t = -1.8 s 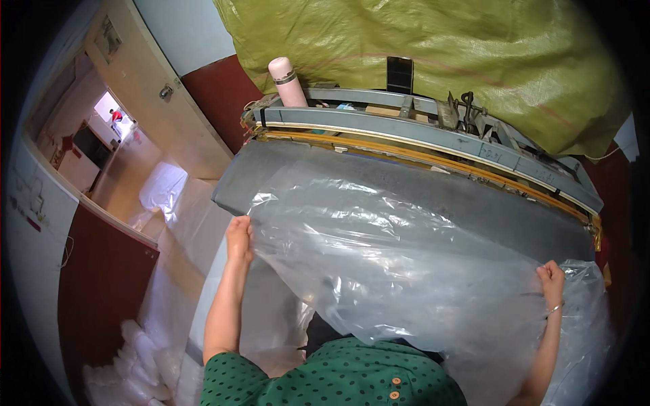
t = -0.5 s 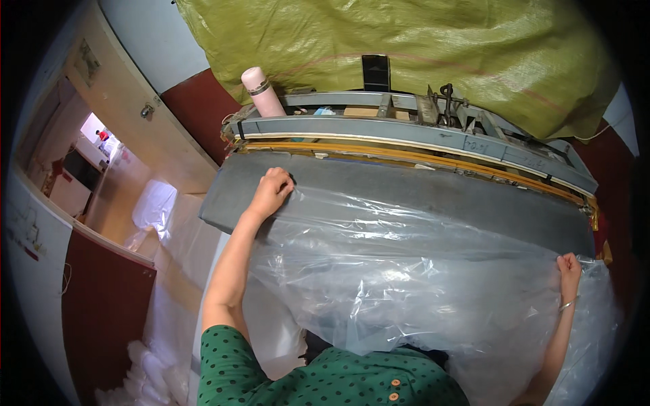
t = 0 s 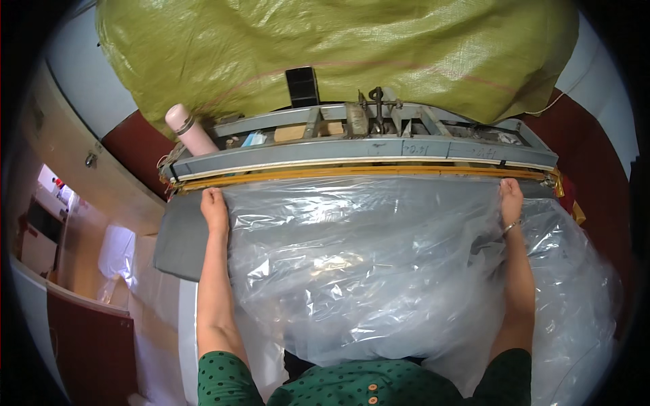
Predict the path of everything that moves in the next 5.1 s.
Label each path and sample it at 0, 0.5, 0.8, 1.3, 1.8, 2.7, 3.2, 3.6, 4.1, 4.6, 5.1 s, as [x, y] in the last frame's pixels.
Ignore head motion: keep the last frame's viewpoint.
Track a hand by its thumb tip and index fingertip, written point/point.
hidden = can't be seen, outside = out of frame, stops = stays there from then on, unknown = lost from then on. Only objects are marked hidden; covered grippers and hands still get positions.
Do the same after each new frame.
large clear plastic bag: [371, 269] [365, 263] [365, 266] [382, 280] [395, 299] [349, 322] [293, 361] [325, 321] [322, 327] [322, 331] [321, 362]
clear plastic sheet: hidden hidden hidden hidden hidden [204, 386] [204, 386] [226, 388] [224, 382] [220, 390] [221, 378]
left hand: [217, 188]/[220, 193] [212, 183]/[211, 185] [202, 190]/[201, 189] [223, 207]/[222, 207] [290, 232]/[285, 213] [308, 366]/[312, 360] outside outside [189, 396]/[184, 395] [167, 403]/[166, 403] [214, 378]/[206, 369]
right hand: [503, 181]/[502, 185] [501, 173]/[503, 178] [500, 175]/[501, 177] [524, 212]/[525, 220] [522, 292]/[526, 295] [338, 146]/[336, 147] [284, 167]/[287, 173] [281, 226]/[290, 233] [280, 235]/[285, 242] [284, 247]/[288, 252] [261, 304]/[261, 303]

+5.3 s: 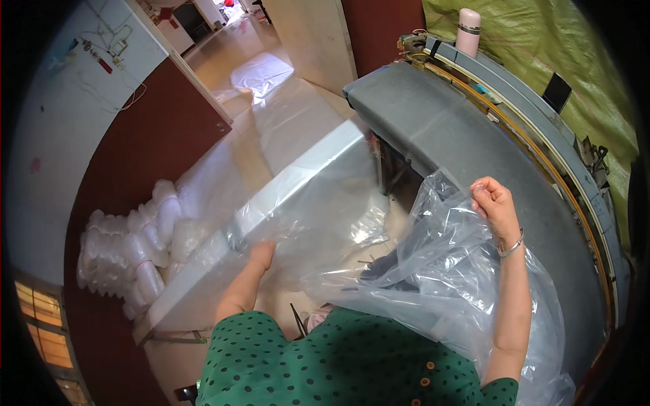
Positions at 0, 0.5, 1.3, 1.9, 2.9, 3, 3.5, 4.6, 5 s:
large clear plastic bag: [462, 279] [457, 288] [424, 279] [453, 283] [503, 320] [490, 319] [483, 309] [488, 315] [499, 319]
clear plastic sheet: [300, 228] [314, 210] [293, 227] [340, 197] [374, 241] [367, 200] [354, 187] [405, 212] [397, 207]
left hand: [271, 254]/[270, 244] [280, 199]/[282, 199] [377, 250]/[377, 251] [480, 197]/[497, 154] [436, 169]/[453, 172] [367, 90]/[386, 83] [226, 56]/[242, 35] [487, 184]/[485, 179] [490, 185]/[488, 171]
right hand: [475, 189]/[472, 190] [447, 208]/[443, 200] [394, 223]/[395, 224] [504, 215]/[509, 219] [446, 225]/[436, 194] [436, 234]/[437, 228] [486, 177]/[487, 178] [497, 196]/[497, 196] [502, 204]/[502, 202]

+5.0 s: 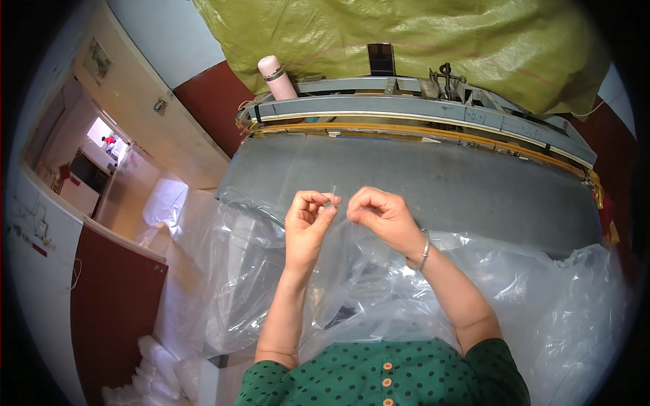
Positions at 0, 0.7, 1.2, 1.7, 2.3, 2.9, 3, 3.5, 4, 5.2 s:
large clear plastic bag: [427, 299] [429, 294] [502, 305] [518, 316] [508, 308] [508, 322] [509, 321] [508, 286] [481, 290] [449, 246]
clear plastic sheet: [274, 279] [277, 284] [366, 280] [376, 286] [378, 212] [394, 246] [390, 238] [380, 202] [353, 197] [356, 197]
left hand: [336, 208]/[324, 200] [339, 219]/[333, 205] [333, 299]/[331, 298] [250, 297]/[252, 294] [243, 148]/[230, 144] [329, 149]/[334, 150] [391, 247]/[388, 253] [407, 255]/[402, 260] [386, 303]/[387, 287] [240, 138]/[241, 122]
right hand: [352, 216]/[352, 214] [359, 181]/[356, 183] [594, 251]/[596, 252] [608, 272]/[608, 275] [602, 234]/[603, 236] [603, 232]/[604, 239] [602, 233]/[602, 239] [599, 225]/[598, 231] [597, 221]/[597, 226] [603, 231]/[605, 229]

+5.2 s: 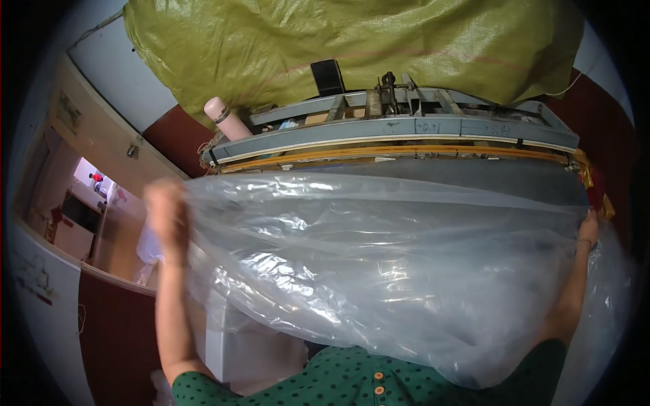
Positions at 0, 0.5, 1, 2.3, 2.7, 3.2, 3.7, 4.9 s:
large clear plastic bag: [406, 274] [411, 285] [408, 287] [453, 272] [426, 254] [427, 237] [428, 234] [362, 252]
clear plastic sheet: [325, 218] [324, 218] [330, 237] [418, 228] [401, 209] [406, 201] [407, 198] [319, 218]
left hand: [184, 200]/[181, 185] [267, 229]/[264, 216] [285, 252]/[285, 235] [245, 168]/[248, 170] [235, 177]/[238, 180] [234, 171]/[237, 175] [237, 167]/[239, 172] [218, 186]/[216, 185]
right hand: [591, 210]/[594, 207] [590, 210]/[592, 206] [589, 208]/[592, 208] [590, 186]/[589, 188] [553, 161]/[552, 167] [549, 156]/[549, 156] [548, 155]/[556, 156] [410, 109]/[412, 101]

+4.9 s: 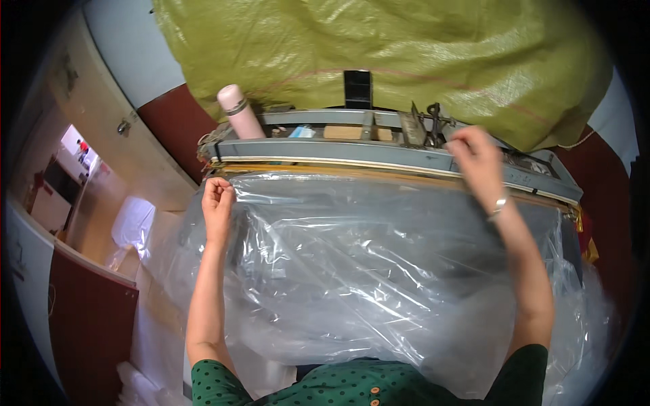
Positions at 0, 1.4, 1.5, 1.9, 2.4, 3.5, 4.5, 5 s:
large clear plastic bag: [381, 279] [453, 326] [433, 328] [425, 318] [419, 301] [418, 309] [430, 292] [433, 269]
clear plastic sheet: [340, 239] [333, 236] [338, 225] [324, 227] [323, 218] [350, 252] [398, 247] [414, 227]
left hand: [233, 185]/[231, 184] [259, 305]/[271, 306] [198, 279]/[211, 273] [302, 360]/[299, 347] [141, 164]/[139, 166] [294, 208]/[290, 205] [242, 179]/[242, 182] [245, 163]/[245, 171]
right hand: [461, 149]/[464, 142] [574, 259]/[575, 260] [573, 256]/[573, 259] [573, 256]/[573, 255] [565, 243]/[566, 250] [580, 281]/[580, 286] [568, 230]/[568, 231] [558, 206]/[558, 212]

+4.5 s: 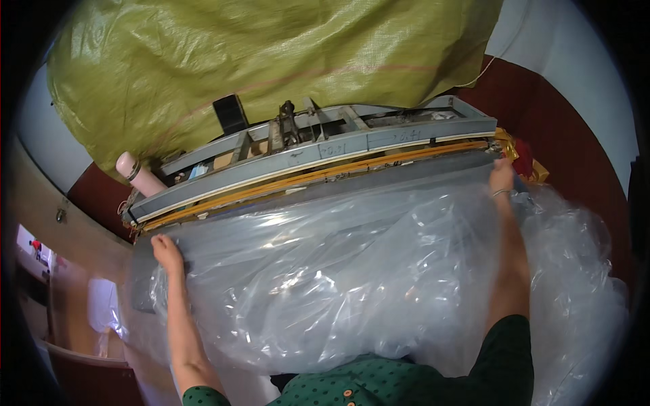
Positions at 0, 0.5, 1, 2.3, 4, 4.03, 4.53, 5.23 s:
large clear plastic bag: [355, 279] [350, 256] [337, 262] [409, 257] [410, 266] [410, 266] [422, 264] [366, 304]
clear plastic sheet: [305, 249] [315, 225] [301, 233] [247, 281] [262, 286] [261, 287] [272, 286] [262, 266]
left hand: [157, 238]/[159, 240] [158, 221]/[161, 229] [155, 228]/[154, 229] [275, 373]/[265, 346] [196, 290]/[185, 273] [193, 287]/[182, 271] [237, 336]/[243, 341] [131, 342]/[135, 337]
right hand: [495, 160]/[496, 161] [472, 143]/[475, 149] [480, 147]/[481, 147] [500, 196]/[503, 199] [511, 182]/[515, 186] stops

